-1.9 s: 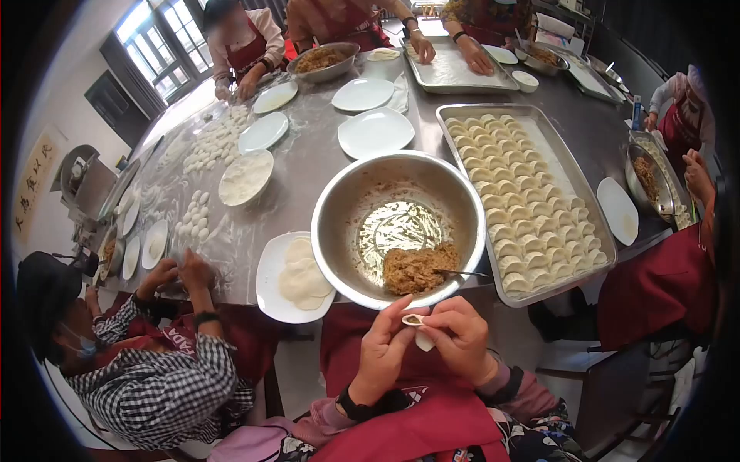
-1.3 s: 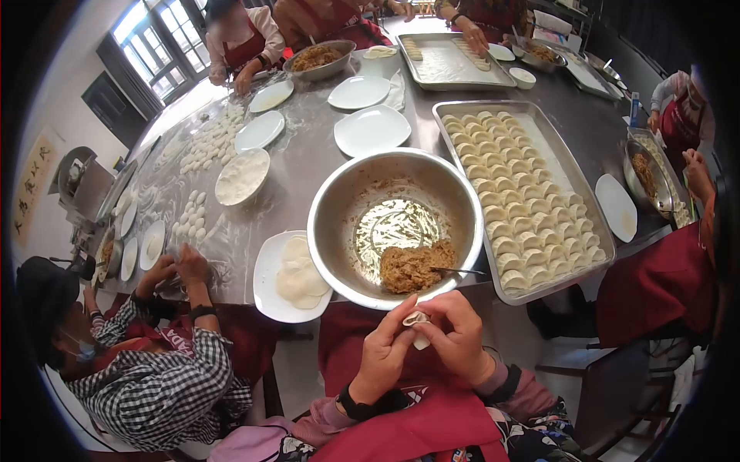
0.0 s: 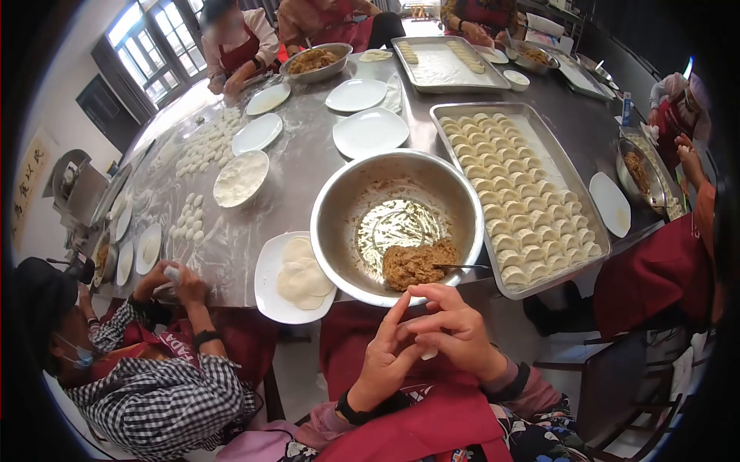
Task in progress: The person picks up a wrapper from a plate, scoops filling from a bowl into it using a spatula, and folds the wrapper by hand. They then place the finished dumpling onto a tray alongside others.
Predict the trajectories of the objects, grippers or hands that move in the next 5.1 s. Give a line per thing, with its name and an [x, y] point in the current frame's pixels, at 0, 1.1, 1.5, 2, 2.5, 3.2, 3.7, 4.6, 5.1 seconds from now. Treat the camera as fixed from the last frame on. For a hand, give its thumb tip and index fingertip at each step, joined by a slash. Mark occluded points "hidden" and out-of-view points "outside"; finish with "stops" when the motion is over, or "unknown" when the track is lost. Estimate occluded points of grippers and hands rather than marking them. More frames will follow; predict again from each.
crescent dumpling: [425, 345] [425, 336] [421, 325] [424, 329] [433, 318] [438, 319] [430, 327] hidden hidden
left hand: [424, 344]/[404, 295] [433, 334]/[429, 313] [432, 342]/[422, 312] [434, 343]/[431, 303] [402, 321]/[421, 299] [405, 312]/[437, 295] [409, 318]/[438, 302] [415, 318]/[448, 314] [419, 320]/[448, 320]
right hand: [420, 341]/[409, 324] [430, 335]/[422, 324] [427, 332]/[419, 318] [432, 327]/[426, 318] [430, 320]/[426, 294] [443, 324]/[443, 287] [435, 322]/[430, 302] [432, 343]/[429, 339] [433, 349]/[431, 346]

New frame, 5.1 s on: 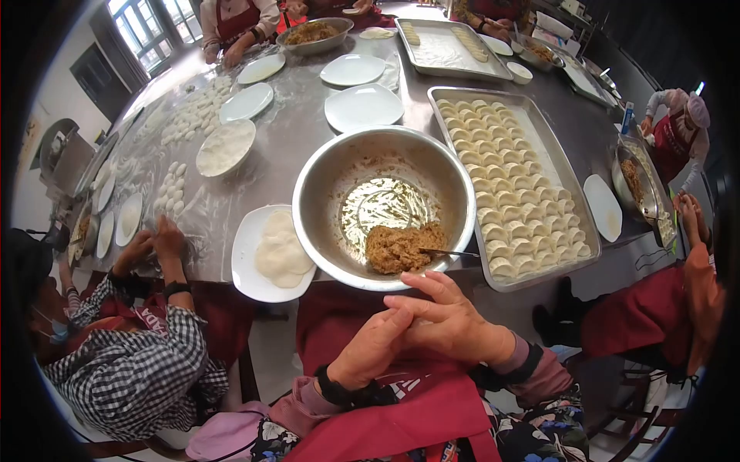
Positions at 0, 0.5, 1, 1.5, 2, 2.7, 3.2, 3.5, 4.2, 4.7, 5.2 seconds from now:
crescent dumpling: hidden [417, 320] [415, 318] [429, 306] [443, 312] [494, 298] [573, 210] [563, 173] [553, 179] stops
left hand: [402, 306]/[433, 308] [400, 302]/[433, 304] [391, 286]/[435, 286] [397, 274]/[443, 279] [401, 283]/[450, 282] [458, 265]/[494, 261] [341, 279]/[367, 243] [300, 281]/[319, 248] [286, 268]/[303, 243] [273, 270]/[289, 250] [249, 265]/[253, 255]
right hand: [415, 338]/[413, 335] [418, 334]/[414, 322] [421, 318]/[415, 306] [439, 300]/[434, 279] [447, 313]/[457, 277] [492, 303]/[499, 280] [572, 216]/[570, 201] [565, 175]/[562, 163] [555, 182]/[548, 172] [554, 182]/[550, 173] [556, 180]/[552, 178]

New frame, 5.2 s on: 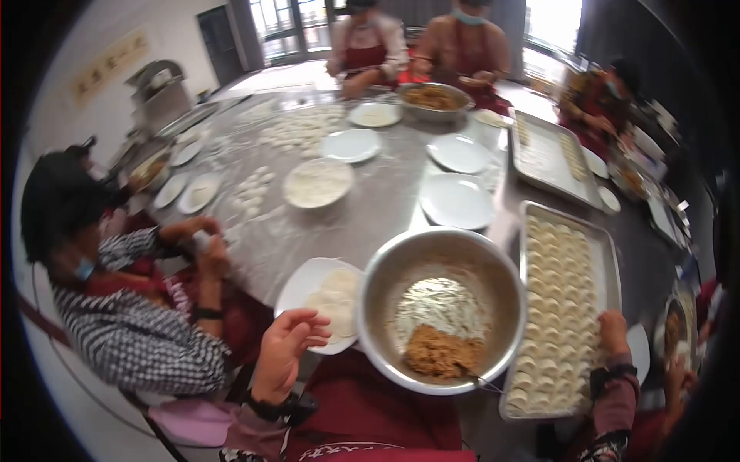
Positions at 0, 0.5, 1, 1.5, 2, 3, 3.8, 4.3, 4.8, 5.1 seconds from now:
round dumpling wrapper: [330, 307] [330, 307] [337, 312] [345, 319] [339, 311] [298, 319] [358, 353] [409, 354] [403, 358] [375, 337]
flat metal spatula: [482, 382] [482, 382] [482, 382] [482, 382] [482, 382] [507, 342] [503, 355] [452, 382] [417, 381] [476, 374]
left hand: [304, 322]/[310, 313] [344, 314]/[342, 295] [353, 312]/[354, 303] [351, 310]/[348, 303] [332, 303]/[331, 300] [285, 320]/[298, 306] [329, 349]/[359, 334] [371, 347]/[412, 335] [356, 340]/[409, 337] [330, 332]/[372, 315]
right hand: [603, 323]/[600, 321] [561, 391]/[561, 380] [509, 439]/[507, 425] [494, 437]/[491, 425] [511, 413]/[522, 395] [518, 346]/[519, 341] [517, 348]/[509, 349] [476, 408]/[478, 395] [427, 429]/[423, 413] [501, 403]/[503, 394]

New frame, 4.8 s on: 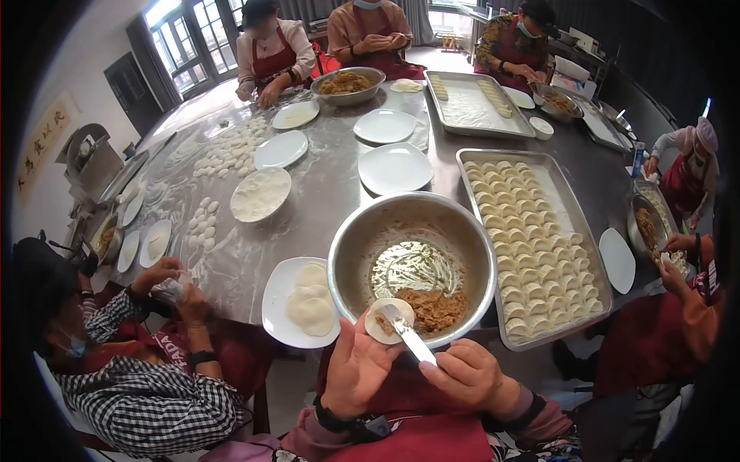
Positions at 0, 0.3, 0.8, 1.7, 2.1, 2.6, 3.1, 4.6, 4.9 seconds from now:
round dumpling wrapper: [390, 321] [357, 311] [342, 328] [348, 332] [389, 324] [379, 324] [377, 331] stops
flat metal spatula: [410, 337] [462, 311] [477, 281] [491, 290] [434, 320] [408, 345] [425, 343] [433, 322] [442, 328]
left hand: [338, 316]/[387, 300] [312, 317]/[347, 292] [301, 330]/[326, 309] [313, 332]/[337, 313] [343, 320]/[382, 302] [332, 319]/[372, 300] [328, 327]/[373, 309] [323, 332]/[365, 311] [326, 330]/[365, 310]
right hand: [439, 379]/[427, 363] [498, 329]/[495, 320] [493, 276]/[492, 276] [522, 276]/[512, 280] [476, 346]/[471, 337] [438, 388]/[429, 382] [472, 339]/[459, 337] [487, 312]/[473, 310] [506, 320]/[490, 317]

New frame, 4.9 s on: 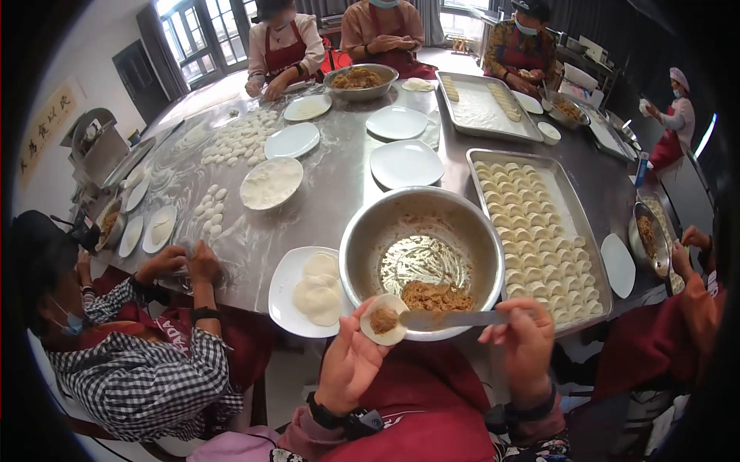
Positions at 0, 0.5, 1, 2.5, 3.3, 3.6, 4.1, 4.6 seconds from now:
round dumpling wrapper: [384, 320] [394, 332] [416, 348] [414, 349] [409, 354] [407, 356] [413, 361] [416, 357]
flat metal spatula: [451, 319] [470, 315] stops
left hand: [339, 314]/[378, 298] [349, 320]/[383, 306] [386, 335]/[413, 324] [412, 364]/[410, 332] [413, 363]/[415, 338] [413, 364]/[416, 340] [417, 368]/[423, 345] [415, 365]/[416, 338]
right hand: [517, 309]/[501, 306] [487, 315]/[484, 305] [436, 368]/[433, 364] [427, 357]/[437, 345] [427, 355]/[433, 349] [428, 357]/[430, 348] [426, 361]/[435, 353] [430, 364]/[437, 354]

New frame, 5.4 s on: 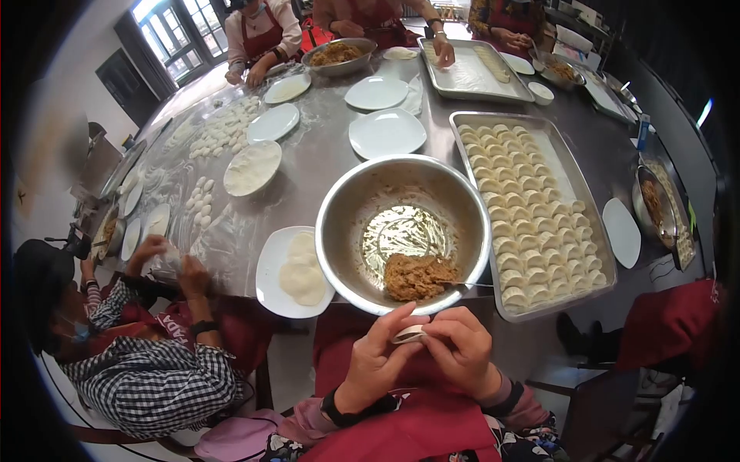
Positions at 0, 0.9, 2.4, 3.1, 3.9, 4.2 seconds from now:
round dumpling wrapper: [409, 335] [395, 338] [388, 341] [387, 345] [397, 348] [394, 360]
left hand: [417, 345]/[410, 306] [400, 346]/[395, 310] [383, 343]/[386, 317] [387, 349]/[390, 317] [392, 355]/[386, 314] [390, 357]/[395, 335]
right hand: [424, 335]/[428, 326] [412, 341]/[415, 326] [393, 338]/[395, 324] [390, 345]/[390, 335] [386, 356]/[377, 337] [386, 356]/[376, 347]

